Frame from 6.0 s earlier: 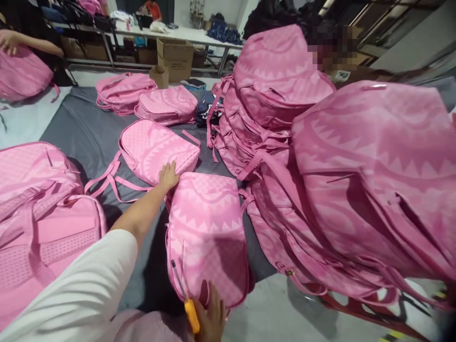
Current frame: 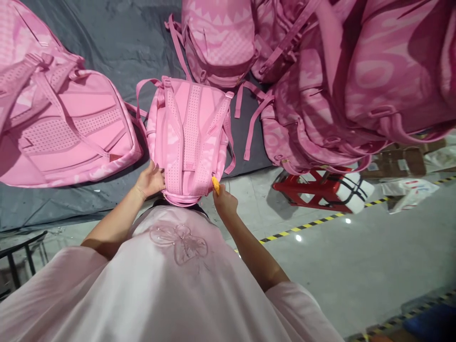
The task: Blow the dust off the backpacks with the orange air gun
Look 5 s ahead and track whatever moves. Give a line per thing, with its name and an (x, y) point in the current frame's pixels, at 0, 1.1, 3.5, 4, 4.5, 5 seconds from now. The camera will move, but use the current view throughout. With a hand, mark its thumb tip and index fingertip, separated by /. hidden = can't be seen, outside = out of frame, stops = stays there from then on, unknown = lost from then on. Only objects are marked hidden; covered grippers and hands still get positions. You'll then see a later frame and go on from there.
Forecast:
orange air gun: (216, 185) (206, 222) (228, 194) (254, 148) (229, 171) (227, 162)
pink backpack: (189, 141) (190, 141) (216, 141) (209, 135) (214, 135) (218, 141)
left hand: (155, 158)/(169, 165) (174, 174)/(171, 168) (230, 118)/(222, 122) (209, 102)/(200, 118) (220, 105)/(209, 119) (229, 113)/(216, 125)
right hand: (214, 190)/(219, 190) (203, 224)/(205, 226) (225, 183)/(227, 183) (251, 150)/(256, 153) (229, 175)/(230, 174) (231, 162)/(234, 159)

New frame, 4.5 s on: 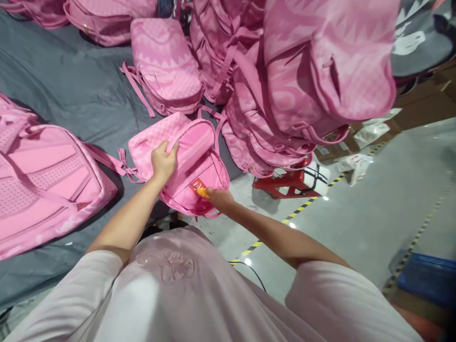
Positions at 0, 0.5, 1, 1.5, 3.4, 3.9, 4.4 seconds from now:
orange air gun: (203, 192) (199, 184) (221, 180) (248, 174) hidden (245, 133) (179, 159)
pink backpack: (182, 163) (174, 172) (180, 166) (184, 161) (191, 158) (177, 113) (157, 50)
left hand: (176, 144)/(169, 156) (183, 151)/(176, 161) unknown
right hand: (204, 197)/(205, 194) (202, 184)/(205, 180) unknown

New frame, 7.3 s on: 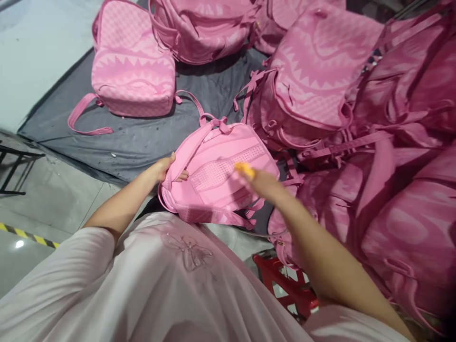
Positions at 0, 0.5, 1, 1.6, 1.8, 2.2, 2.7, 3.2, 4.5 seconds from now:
orange air gun: (245, 171) (250, 175) (260, 215) (296, 235) (299, 228) (256, 220) (202, 232) (196, 209) (210, 223)
pink backpack: (217, 173) (215, 174) (222, 175) (226, 170) (228, 169) (231, 166) (227, 168) (231, 167) (230, 166)
left hand: (174, 152)/(188, 171) (194, 163)/(195, 156) (204, 224)/(221, 209) unknown
right hand: (245, 164)/(250, 171) (250, 170)/(249, 177) (267, 209)/(270, 211) (296, 240)/(288, 248) (287, 230)/(284, 229) (249, 226)/(255, 229) (198, 238)/(200, 242) (191, 217)/(195, 219) (203, 228)/(205, 232)

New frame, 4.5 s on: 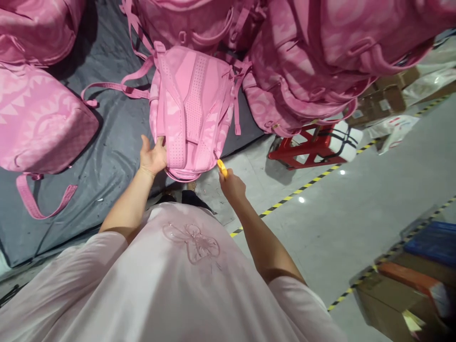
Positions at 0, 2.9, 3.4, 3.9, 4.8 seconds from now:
orange air gun: (222, 168) hidden (223, 169) (203, 166) (193, 143)
pink backpack: (191, 112) (176, 116) (168, 119) (176, 112) (189, 111)
left hand: (142, 132)/(164, 134) (192, 102)/(186, 115) (159, 86)/(158, 107) (176, 88)/(168, 106) (174, 88)/(166, 108)

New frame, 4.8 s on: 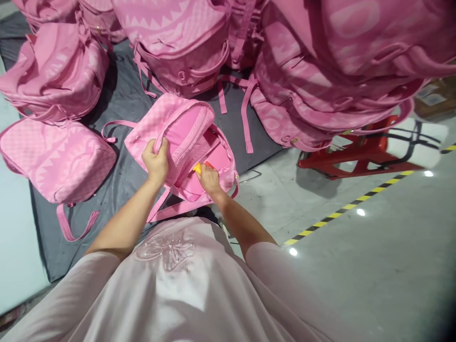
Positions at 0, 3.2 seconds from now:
orange air gun: (199, 169) (203, 145)
left hand: (165, 136)/(161, 151) (223, 213)/(225, 208)
right hand: (197, 171)/(202, 169) (200, 150)/(210, 143)

